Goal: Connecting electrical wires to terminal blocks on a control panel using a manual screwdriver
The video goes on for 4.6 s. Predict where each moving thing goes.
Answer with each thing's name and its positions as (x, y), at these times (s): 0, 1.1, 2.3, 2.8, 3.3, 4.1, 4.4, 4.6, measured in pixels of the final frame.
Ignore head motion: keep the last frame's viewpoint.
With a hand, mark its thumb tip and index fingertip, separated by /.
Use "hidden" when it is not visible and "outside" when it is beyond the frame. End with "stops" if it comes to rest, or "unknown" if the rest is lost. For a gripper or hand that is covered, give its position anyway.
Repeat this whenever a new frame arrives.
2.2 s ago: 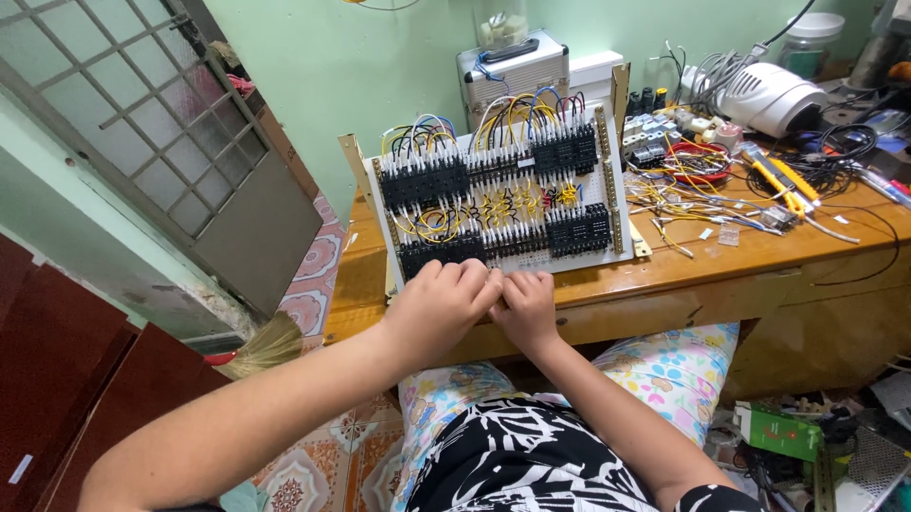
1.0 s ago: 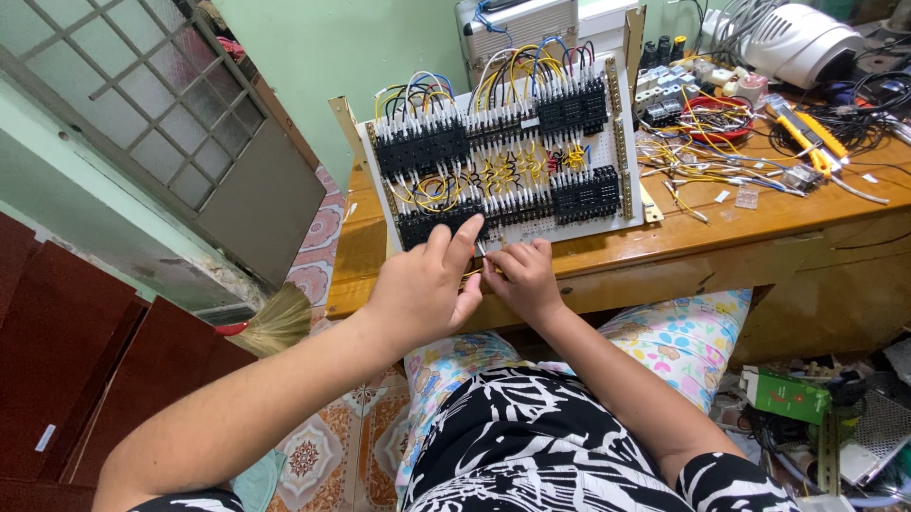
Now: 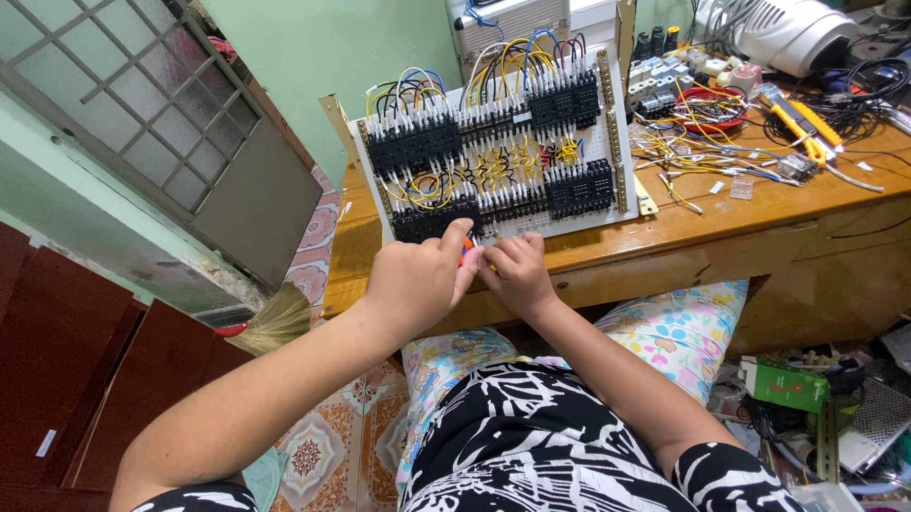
orange and blue screwdriver: (465, 247) (463, 241) (463, 245) (464, 244) (454, 249) (447, 250) (453, 246) (444, 253)
left hand: (473, 261)/(465, 220) (465, 262)/(468, 251) (462, 258)/(461, 200) (461, 257)/(473, 223) (460, 272)/(455, 234) (452, 268)/(440, 235) (466, 275)/(451, 239) (449, 268)/(443, 242)

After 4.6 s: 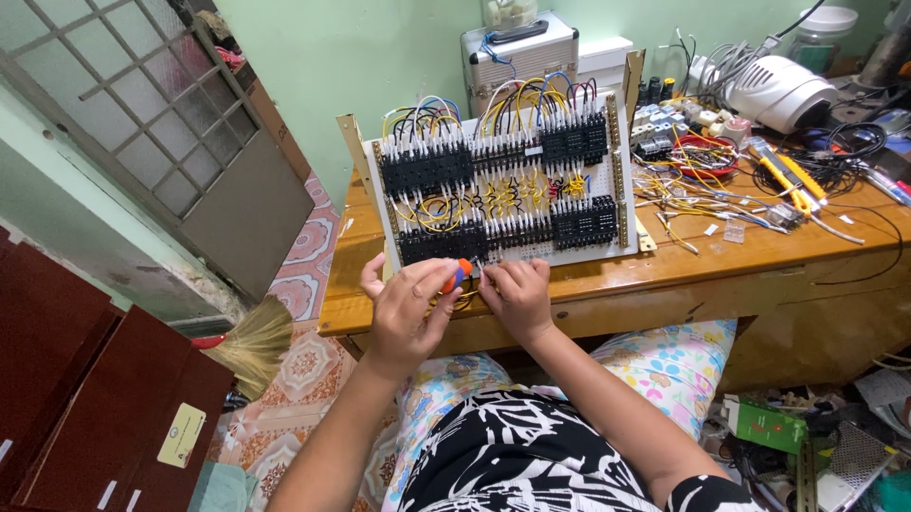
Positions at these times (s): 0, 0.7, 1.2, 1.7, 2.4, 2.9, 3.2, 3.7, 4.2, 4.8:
yellow wire with white ferrules: (468, 293) hidden hidden (466, 290) (464, 292) (465, 290) (466, 289) (467, 289) (483, 280) (488, 281)
left hand: (459, 291)/(458, 266) (469, 296)/(474, 281) (473, 287)/(478, 264) (461, 284)/(466, 263) (474, 294)/(476, 267) (469, 291)/(474, 270) (464, 287)/(469, 249) (463, 284)/(472, 256) (466, 286)/(474, 261) (473, 295)/(476, 274)
right hand: (484, 273)/(485, 271) (483, 274)/(484, 271) (481, 269)/(483, 273) (481, 268)/(481, 269) (482, 269)/(481, 268) (480, 269)/(481, 268) (481, 268)/(481, 268) (481, 269)/(480, 268) (503, 277)/(503, 271) (509, 277)/(526, 264)

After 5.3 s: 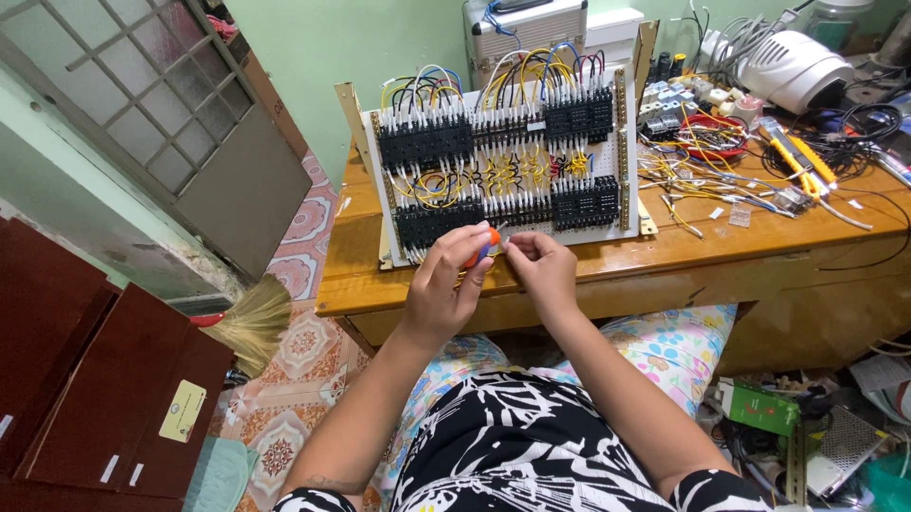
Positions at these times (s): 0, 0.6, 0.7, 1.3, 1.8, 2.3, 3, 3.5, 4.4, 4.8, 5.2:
orange and blue screwdriver: (484, 245) (492, 236) (494, 234) (503, 225) (503, 226) (504, 227) (504, 228) (497, 240) hidden hidden (493, 233)
left hand: (492, 262)/(491, 236) (503, 262)/(509, 238) (505, 261)/(511, 238) (519, 250)/(504, 243) (515, 240)/(516, 210) (508, 239)/(522, 191) (510, 234)/(524, 193) (507, 246)/(521, 214) (499, 246)/(514, 215) (505, 244)/(517, 216) (510, 248)/(518, 230)
right hand: (503, 247)/(508, 241) (503, 240)/(508, 234) (504, 237)/(507, 234) (501, 240)/(502, 237) (505, 241)/(508, 233) (507, 240)/(506, 230) (508, 237)/(509, 230) (508, 236)/(524, 235) (509, 234)/(535, 241) stops

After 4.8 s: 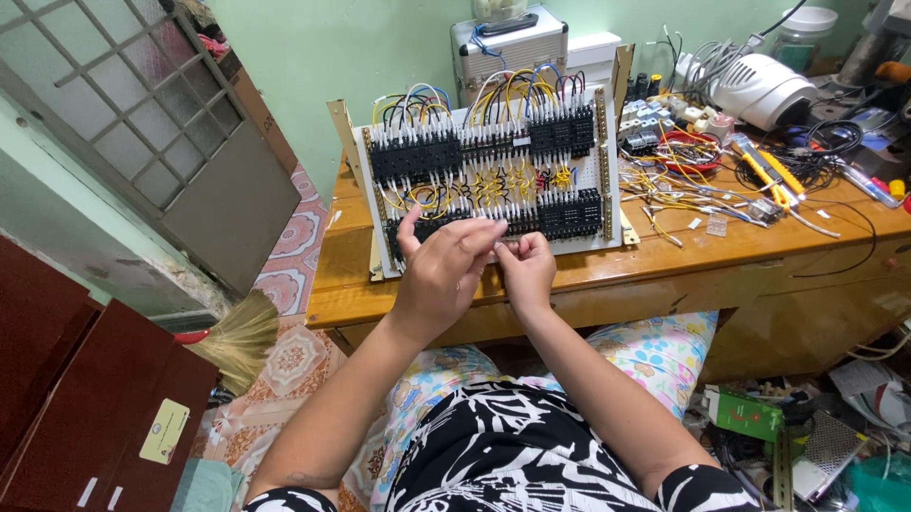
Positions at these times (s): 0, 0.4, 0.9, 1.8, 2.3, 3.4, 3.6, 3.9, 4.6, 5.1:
orange and blue screwdriver: hidden (481, 242) (463, 265) (432, 304) (429, 330) (405, 282) (409, 274) (425, 259) (436, 260) (443, 261)
black wire with white ferrules: hidden hidden hidden hidden (653, 163) (464, 259) (466, 259) (464, 258) hidden hidden
left hand: (493, 252)/(504, 225) (498, 256)/(505, 238) (499, 256)/(504, 232) (408, 311)/(383, 274) (407, 334)/(392, 304) (394, 295)/(374, 275) (406, 286)/(388, 268) (429, 274)/(417, 257) (462, 280)/(481, 268) (481, 288)/(464, 250)
right hand: (499, 245)/(522, 251) (500, 242)/(522, 254) (496, 245)/(520, 252) (687, 177)/(678, 167) (656, 169)/(652, 165) (464, 263)/(464, 259) stops

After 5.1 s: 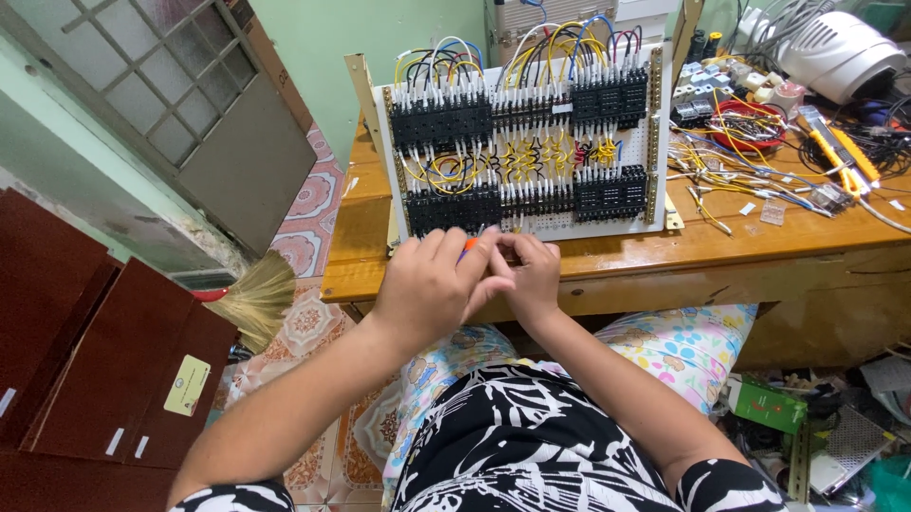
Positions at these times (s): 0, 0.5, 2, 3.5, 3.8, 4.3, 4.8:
orange and blue screwdriver: (468, 247) (480, 239) (474, 235) stops
left hand: (510, 279)/(492, 235) (481, 250)/(487, 197) (487, 241)/(484, 190) (487, 265)/(497, 234) (484, 258)/(492, 237) (492, 255)/(495, 215) (475, 246)/(483, 188)

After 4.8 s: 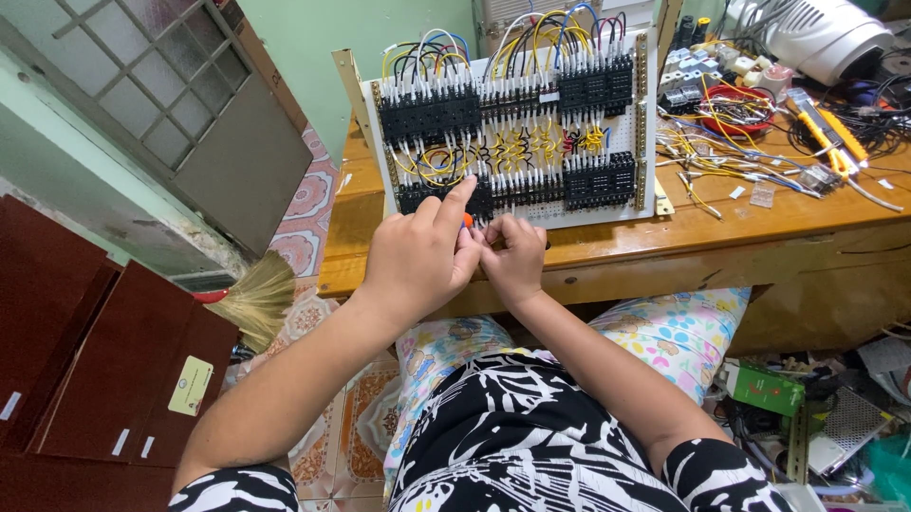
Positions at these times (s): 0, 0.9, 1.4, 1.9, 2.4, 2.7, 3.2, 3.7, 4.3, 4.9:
left hand: (465, 237)/(472, 178) (472, 243)/(480, 181) (477, 247)/(493, 190) (470, 226)/(461, 186) (468, 226)/(465, 185) (467, 227)/(465, 185) (468, 230)/(466, 189) (472, 230)/(468, 192) stops
right hand: (476, 233)/(490, 243) (475, 233)/(479, 226) (480, 233)/(482, 238) (477, 234)/(478, 233) (476, 235)/(475, 233) (476, 234)/(476, 232) (474, 230)/(476, 231) (474, 229)/(477, 227) (474, 231)/(476, 231) (474, 231)/(478, 235)

